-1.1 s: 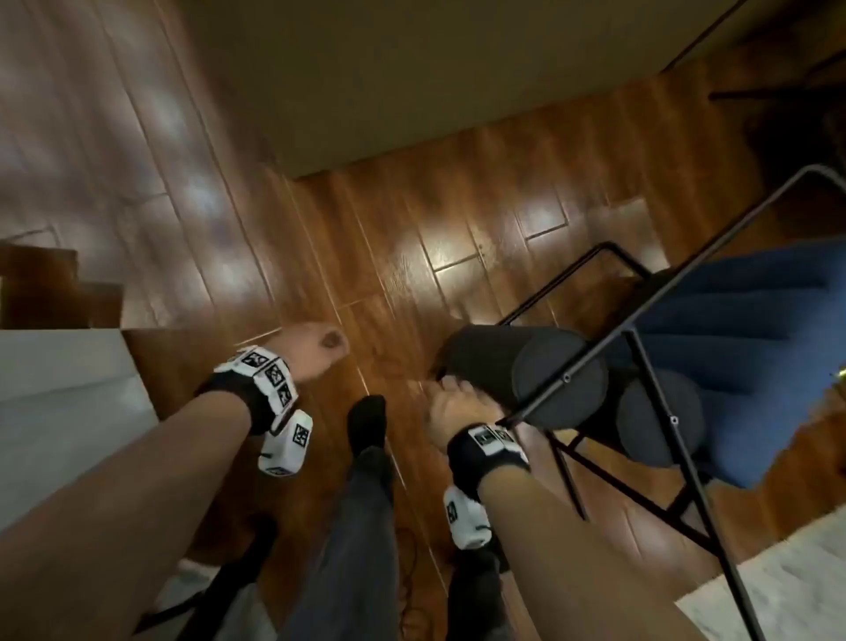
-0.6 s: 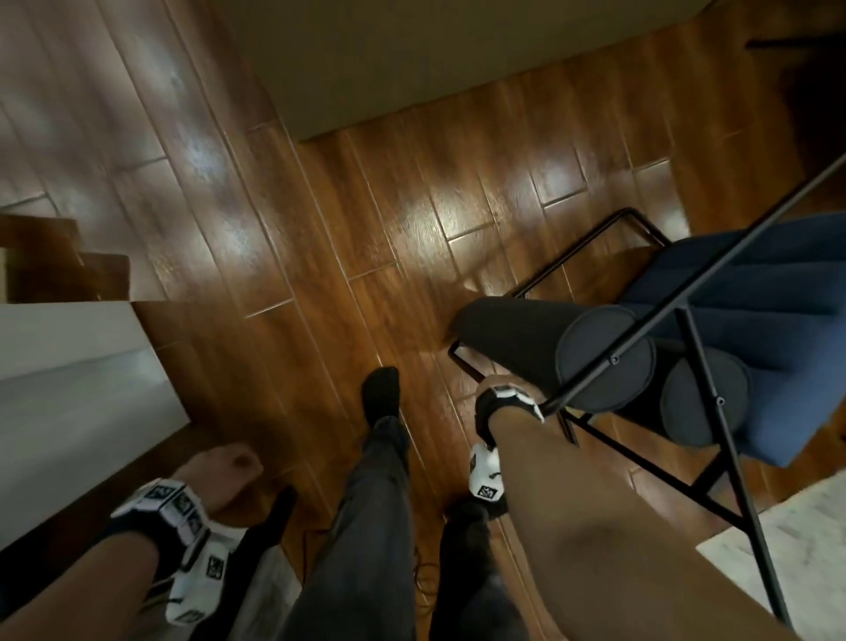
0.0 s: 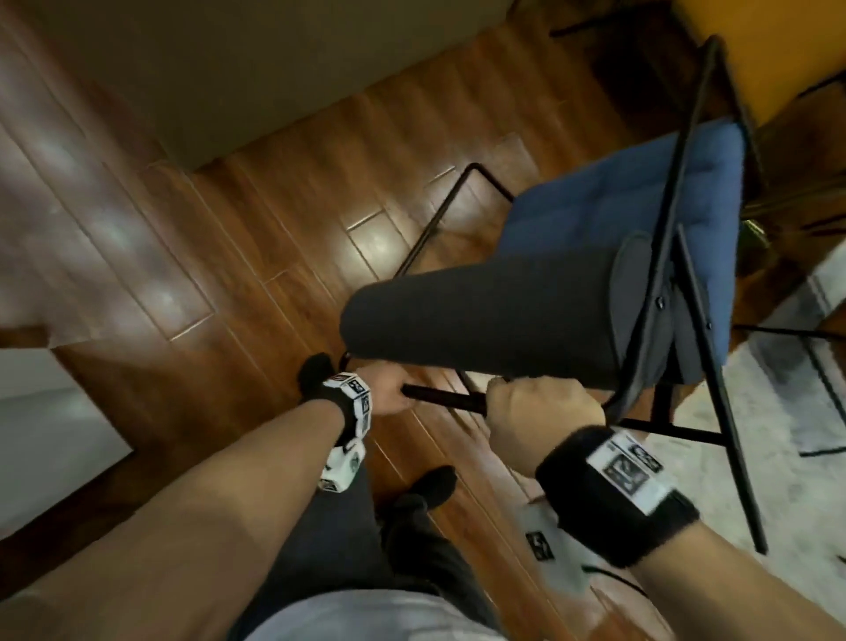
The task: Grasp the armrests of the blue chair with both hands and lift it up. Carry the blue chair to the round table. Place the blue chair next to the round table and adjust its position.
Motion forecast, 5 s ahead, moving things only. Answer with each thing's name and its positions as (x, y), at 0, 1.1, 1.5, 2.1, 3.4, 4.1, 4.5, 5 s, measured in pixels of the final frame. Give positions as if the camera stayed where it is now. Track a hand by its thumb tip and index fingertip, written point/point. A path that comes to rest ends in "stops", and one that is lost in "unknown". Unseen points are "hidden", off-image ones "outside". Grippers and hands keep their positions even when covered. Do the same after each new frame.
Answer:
blue chair with black metal frame: (582, 291) (822, 536) (788, 544) hidden hidden outside outside outside
left hand: (421, 403)/(404, 401) (660, 569)/(643, 534) (655, 605)/(610, 536) unknown
right hand: (490, 402)/(496, 409) (690, 630)/(688, 607) outside/(664, 611) unknown

